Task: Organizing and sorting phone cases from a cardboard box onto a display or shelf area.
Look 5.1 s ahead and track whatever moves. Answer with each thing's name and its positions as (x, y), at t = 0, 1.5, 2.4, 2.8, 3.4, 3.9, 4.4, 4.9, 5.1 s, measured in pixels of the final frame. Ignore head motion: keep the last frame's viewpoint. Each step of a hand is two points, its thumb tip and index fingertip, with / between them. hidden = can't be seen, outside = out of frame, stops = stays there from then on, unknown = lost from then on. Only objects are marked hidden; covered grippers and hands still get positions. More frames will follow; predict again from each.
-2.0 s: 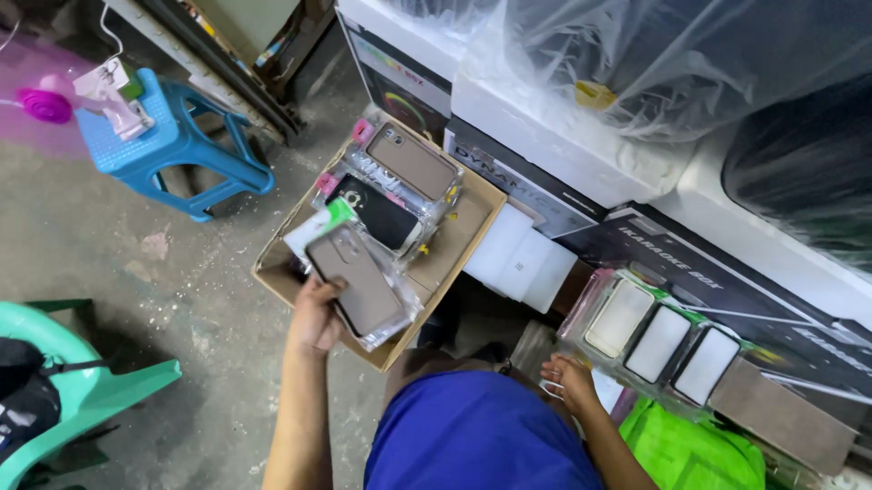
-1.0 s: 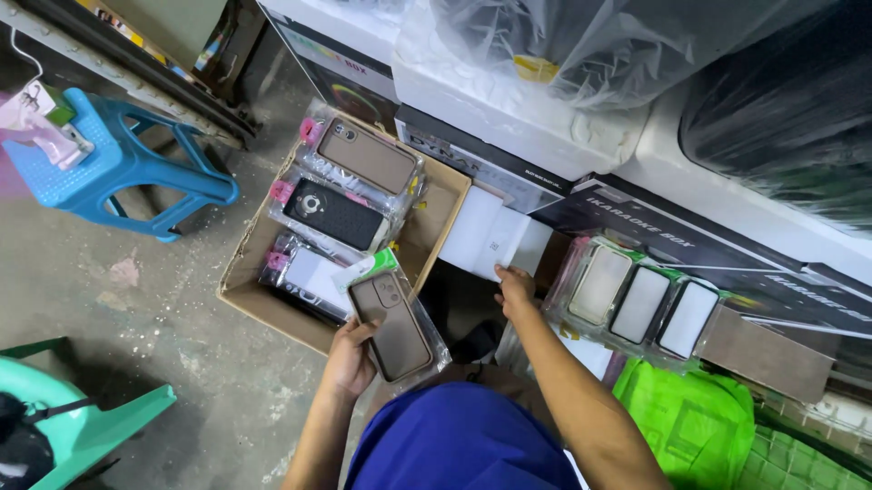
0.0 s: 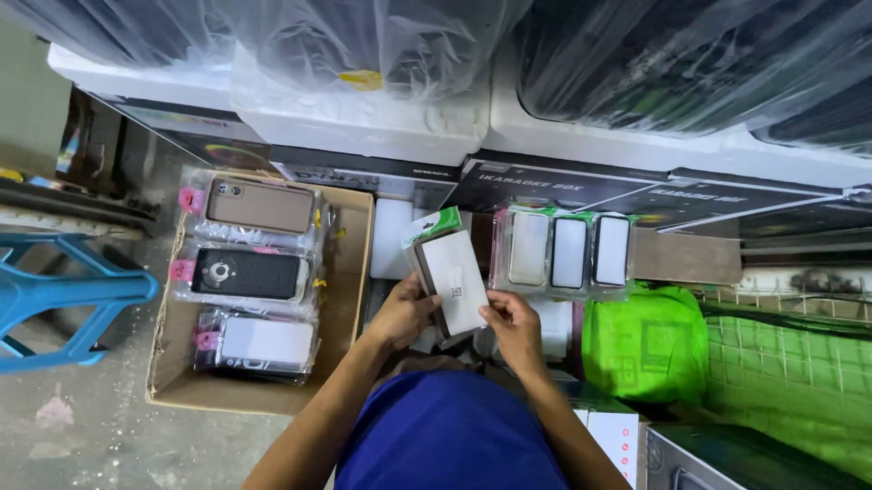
brown phone case in green-topped clear bag: (446, 276) (460, 270) (479, 267) (480, 256) (487, 254) (481, 261) (494, 268) (505, 285) (496, 292)
white card with QR label: (455, 282) (460, 273) (479, 267) (477, 256) (482, 252) (476, 259) (492, 267) (503, 286) (494, 294)
left hand: (442, 299)/(448, 269) (449, 289)/(456, 256) (465, 275)/(470, 258) (462, 254)/(473, 243) (463, 245)/(484, 241) (459, 249)/(480, 249) (481, 266)/(490, 252) (492, 291)/(500, 275) (485, 280)/(492, 263)
right hand: (481, 308)/(485, 294) (469, 318)/(498, 265) (500, 290)/(498, 286) (509, 316)/(506, 301) (523, 315)/(531, 299) (522, 331)/(526, 327) (536, 343)/(532, 345) (515, 303)/(518, 290) (504, 314)/(503, 302)

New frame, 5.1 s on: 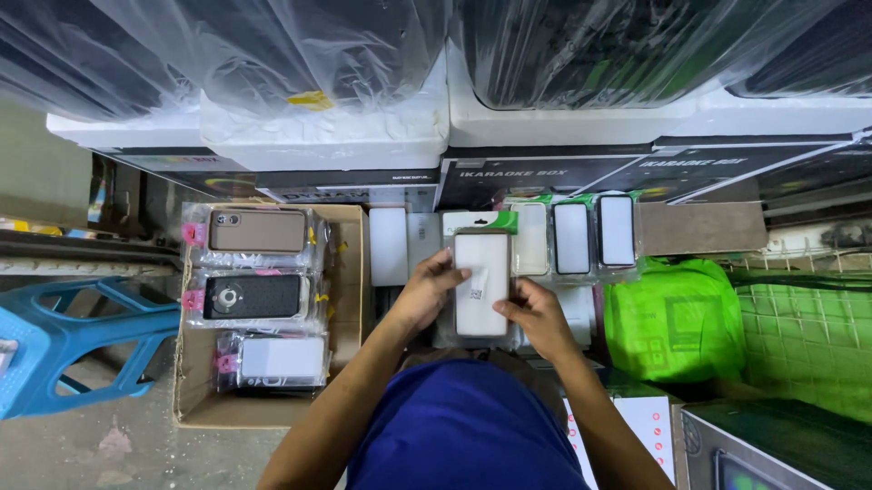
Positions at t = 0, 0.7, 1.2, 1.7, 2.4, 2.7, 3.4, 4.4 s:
brown phone case in green-topped clear bag: (481, 282) (470, 302) (478, 308) (559, 268) (576, 237) (573, 233) (568, 238) (568, 238)
white card with QR label: (481, 284) (471, 306) (479, 312) (560, 270) (576, 238) (573, 234) (568, 239) (568, 239)
left hand: (469, 272)/(476, 254) (465, 279)/(471, 261) (480, 274)/(487, 270) (566, 249)/(561, 246) (584, 245)/(572, 238) (573, 246)/(561, 237) (516, 305)/(511, 298) (323, 364)/(323, 358)
right hand: (495, 303)/(495, 292) (488, 319)/(488, 311) (501, 324)/(502, 319) (588, 269)/(588, 259) (604, 228)/(615, 212) (607, 229)/(613, 218) (568, 254)/(586, 233) (457, 328)/(455, 306)

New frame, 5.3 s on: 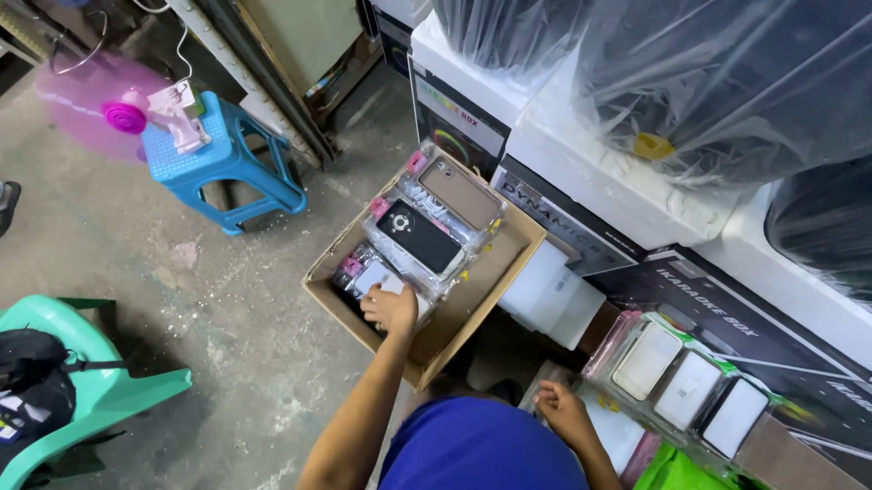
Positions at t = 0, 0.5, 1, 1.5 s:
pale lavender phone case in clear bag: (387, 287) (395, 281) (384, 293) (379, 316)
left hand: (407, 280)/(377, 284) (405, 288)/(358, 292) (381, 291)/(384, 284) (386, 315)/(390, 299)
right hand: (533, 395)/(539, 380) (533, 398)/(536, 386) (544, 425)/(542, 420) (572, 330)/(570, 324)

